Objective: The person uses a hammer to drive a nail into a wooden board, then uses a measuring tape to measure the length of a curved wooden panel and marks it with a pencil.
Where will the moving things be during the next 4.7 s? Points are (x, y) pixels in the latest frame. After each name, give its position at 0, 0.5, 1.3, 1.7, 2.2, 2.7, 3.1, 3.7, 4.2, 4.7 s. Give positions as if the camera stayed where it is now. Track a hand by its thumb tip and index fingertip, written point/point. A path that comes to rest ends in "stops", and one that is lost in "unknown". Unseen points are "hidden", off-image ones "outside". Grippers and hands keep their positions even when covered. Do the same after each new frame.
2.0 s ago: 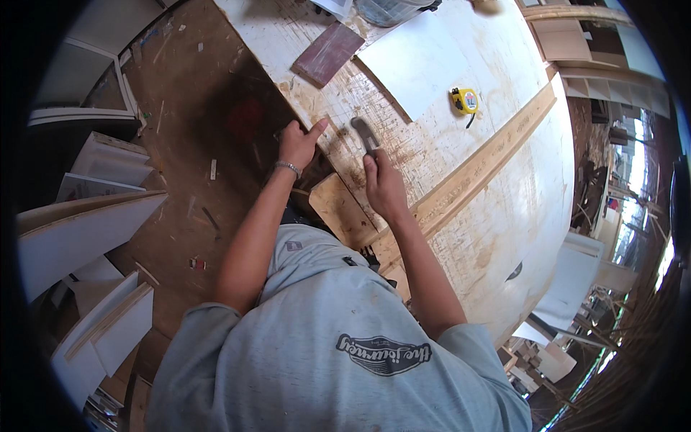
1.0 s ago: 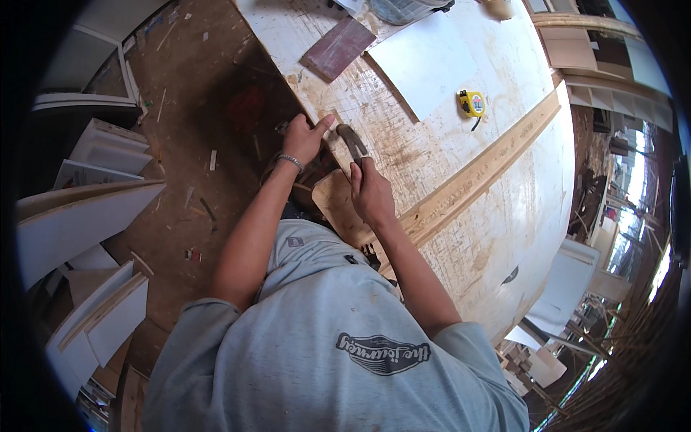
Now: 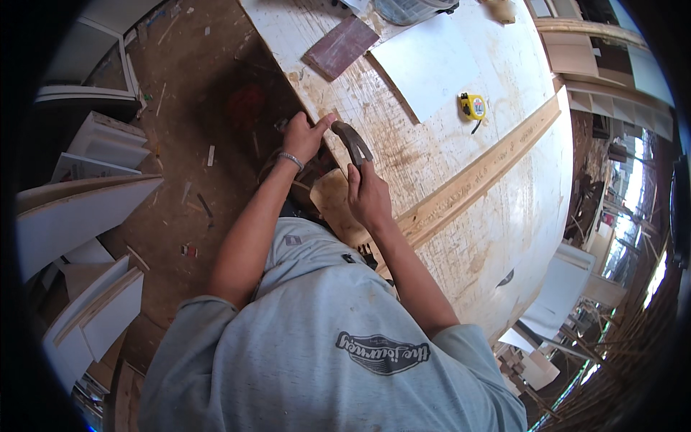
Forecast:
left hand: (334, 117)/(317, 127) (335, 117)/(317, 127) (333, 118)/(318, 125) (333, 117)/(319, 125) (334, 117)/(321, 124) (333, 118)/(318, 126) (333, 116)/(320, 124) (333, 117)/(319, 126) (311, 97)/(326, 110) (306, 99)/(323, 111)

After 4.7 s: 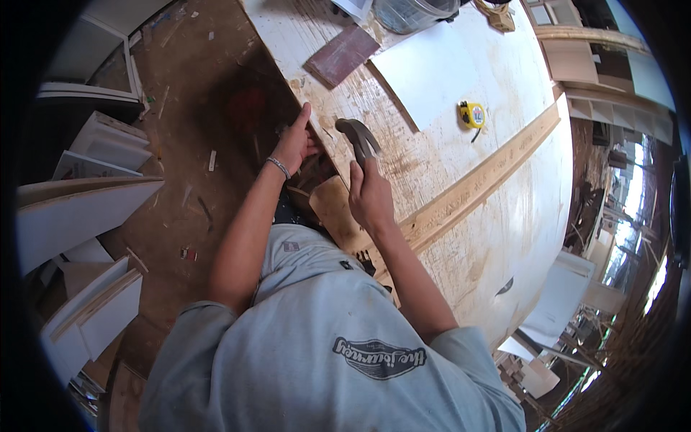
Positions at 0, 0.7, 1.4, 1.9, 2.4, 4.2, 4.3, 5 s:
claw hammer with black handle: (358, 145) (444, 223) (438, 288) (463, 273) (462, 273) (434, 201) (434, 201) hidden
yellow tape measure: (472, 114) (472, 114) (472, 114) (472, 114) (472, 114) (372, 332) (370, 337) (346, 403)
left hand: (307, 106)/(324, 117) (320, 132)/(322, 130) (472, 169)/(466, 167) (498, 152)/(498, 147) (498, 157)/(498, 154) (442, 233)/(440, 234) (446, 252)/(444, 253) (340, 397)/(340, 388)
right hand: (353, 166)/(361, 169) (435, 221)/(427, 227) (431, 283)/(425, 284) (456, 268)/(447, 268) (455, 268)/(446, 266) (381, 336)/(380, 322) (378, 341)/(378, 327) (348, 404)/(350, 398)

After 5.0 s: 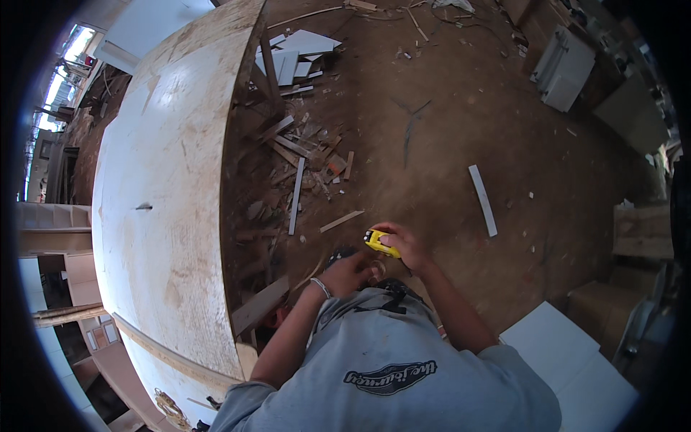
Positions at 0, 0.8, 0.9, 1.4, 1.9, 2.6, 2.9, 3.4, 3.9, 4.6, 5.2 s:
yellow tape measure: (381, 242) (439, 27) (433, 20) outside outside outside outside outside outside (366, 127) (264, 262)
left hand: (375, 272)/(371, 258) (389, 7)/(387, 12) (367, 7)/(367, 13) (342, 52)/(341, 56) outside outside outside (453, 12)/(455, 13) (426, 34)/(423, 37) (449, 111)/(446, 114) (354, 338)/(355, 329)
right hand: (379, 237)/(371, 233) (433, 32)/(434, 37) (429, 25)/(431, 30) outside outside outside outside outside (346, 0)/(347, 1) (376, 132)/(367, 139) (263, 266)/(268, 262)

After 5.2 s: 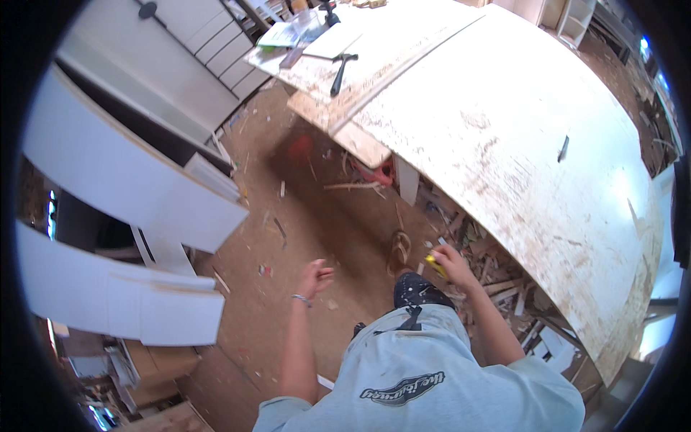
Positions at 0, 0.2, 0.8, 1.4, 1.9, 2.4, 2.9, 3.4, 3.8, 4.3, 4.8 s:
claw hammer with black handle: (340, 70) (340, 70) (340, 70) (340, 70) (335, 73) (312, 80) (306, 66) stops
yellow tape measure: (436, 264) (348, 186) (358, 63) (418, 137) (429, 156) (426, 157) (353, 93) (521, 217) hidden hidden hidden
long T-shaped wooden saw fence: (391, 73) (391, 73) (391, 73) (391, 73) (391, 73) (391, 73) (391, 73) (391, 73) (391, 73) (391, 73) (391, 44)
left hand: (318, 263)/(325, 265) (327, 176)/(354, 183) (363, 61)/(360, 65) (405, 112)/(408, 112) (333, 89)/(339, 79) (297, 89)/(304, 83) (331, 74)/(335, 77) (373, 73)/(382, 73) (384, 43)/(383, 40) (372, 40)/(378, 37) (399, 56)/(402, 54)
right hand: (434, 257)/(433, 256) (355, 185)/(358, 172) (382, 135)/(396, 138) (427, 128)/(429, 132) (445, 149)/(433, 150) (435, 145)/(436, 154) (348, 92)/(358, 91) (515, 214)/(528, 210) (576, 178)/(578, 175) (580, 178)/(584, 175) (576, 207)/(581, 209)

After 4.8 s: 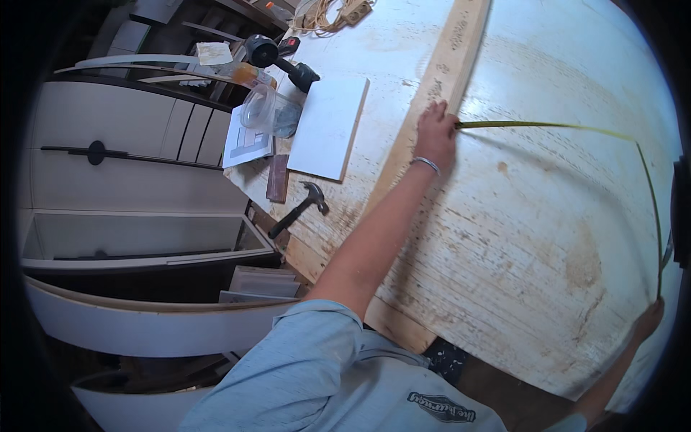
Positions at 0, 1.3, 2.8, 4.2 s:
long T-shaped wooden saw fence: (434, 97) (411, 40) (382, 33) (400, 97)
left hand: (457, 127)/(461, 120) (377, 86)/(374, 76) (348, 109)/(331, 94) (392, 126)/(377, 104)
right hand: (655, 304)/(659, 300) (668, 274)/(671, 267) (666, 268)/(667, 263) (658, 278)/(662, 272)

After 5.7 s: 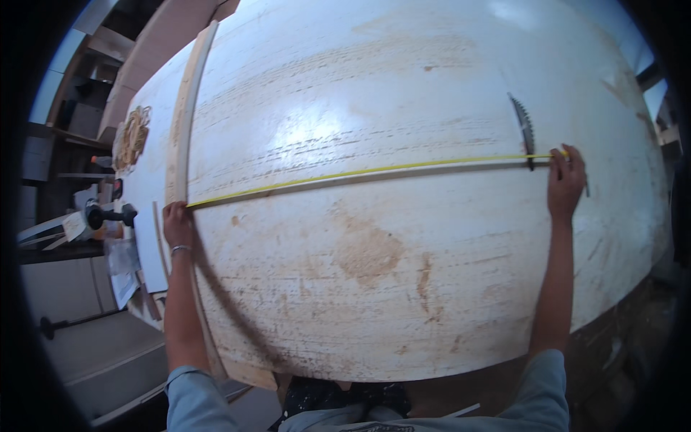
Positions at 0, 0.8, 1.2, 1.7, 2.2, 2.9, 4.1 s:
long T-shaped wooden saw fence: (176, 189) (176, 194) (177, 191) (166, 183) (153, 178) stops
left hand: (180, 212)/(183, 206) (187, 214)/(184, 210) (186, 214)/(184, 208) (171, 234)/(160, 221) (162, 225)/(153, 216) (161, 228)/(151, 215) (162, 232)/(150, 217)

